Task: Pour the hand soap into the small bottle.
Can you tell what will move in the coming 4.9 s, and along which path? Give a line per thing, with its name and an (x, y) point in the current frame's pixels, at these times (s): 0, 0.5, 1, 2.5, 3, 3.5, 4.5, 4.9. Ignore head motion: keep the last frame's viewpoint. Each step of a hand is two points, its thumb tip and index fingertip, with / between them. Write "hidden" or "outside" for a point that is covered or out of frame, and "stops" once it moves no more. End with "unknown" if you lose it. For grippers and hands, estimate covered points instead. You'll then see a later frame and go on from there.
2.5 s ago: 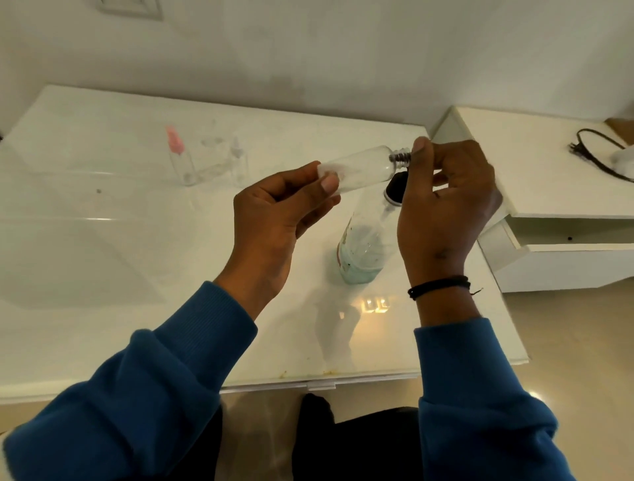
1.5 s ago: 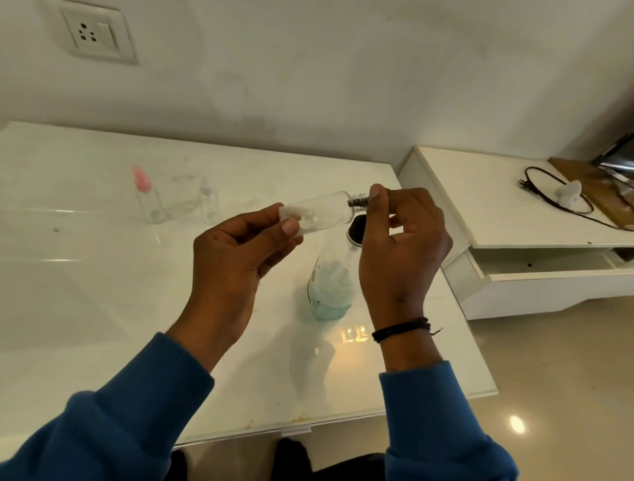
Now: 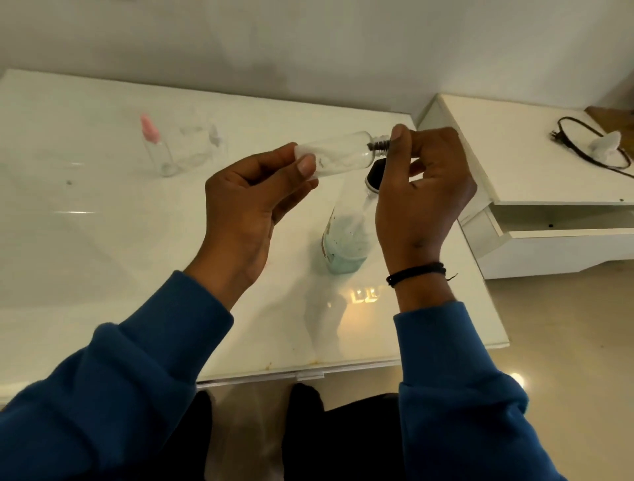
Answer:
right hand: (404, 126)/(391, 151) (409, 112)/(399, 139) (405, 122)/(395, 147) (404, 114)/(395, 144) (401, 117)/(395, 145) (400, 118)/(390, 145) (405, 119)/(390, 146) (402, 124)/(388, 150)

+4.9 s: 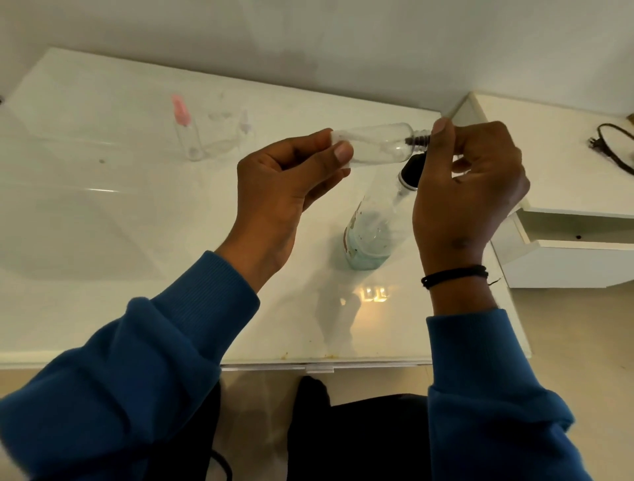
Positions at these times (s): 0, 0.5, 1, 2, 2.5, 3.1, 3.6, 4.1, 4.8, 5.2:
right hand: (446, 117)/(428, 144) (451, 110)/(432, 141) (445, 117)/(425, 143) (450, 118)/(432, 145) (447, 116)/(428, 145) (451, 115)/(434, 140) (451, 111)/(433, 140) (450, 112)/(434, 144) (454, 106)/(442, 135) (453, 108)/(444, 140)

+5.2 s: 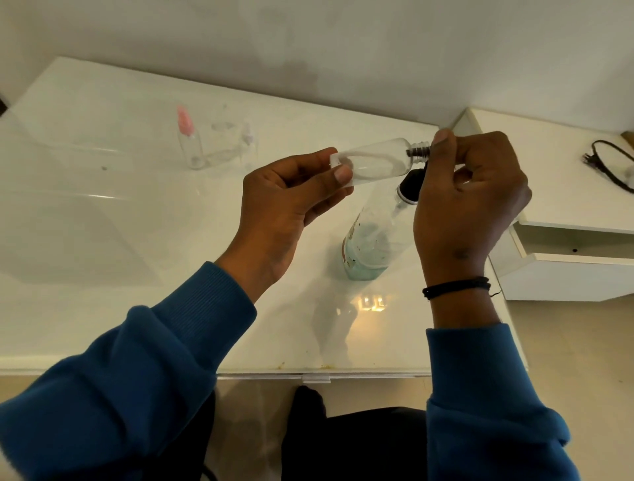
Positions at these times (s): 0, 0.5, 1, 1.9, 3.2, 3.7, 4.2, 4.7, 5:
right hand: (448, 129)/(440, 159) (448, 137)/(428, 163) (446, 136)/(428, 162) (451, 127)/(437, 155) (446, 138)/(428, 163) (450, 135)/(430, 161) (445, 139)/(426, 164) (450, 133)/(431, 157) (446, 135)/(431, 158)

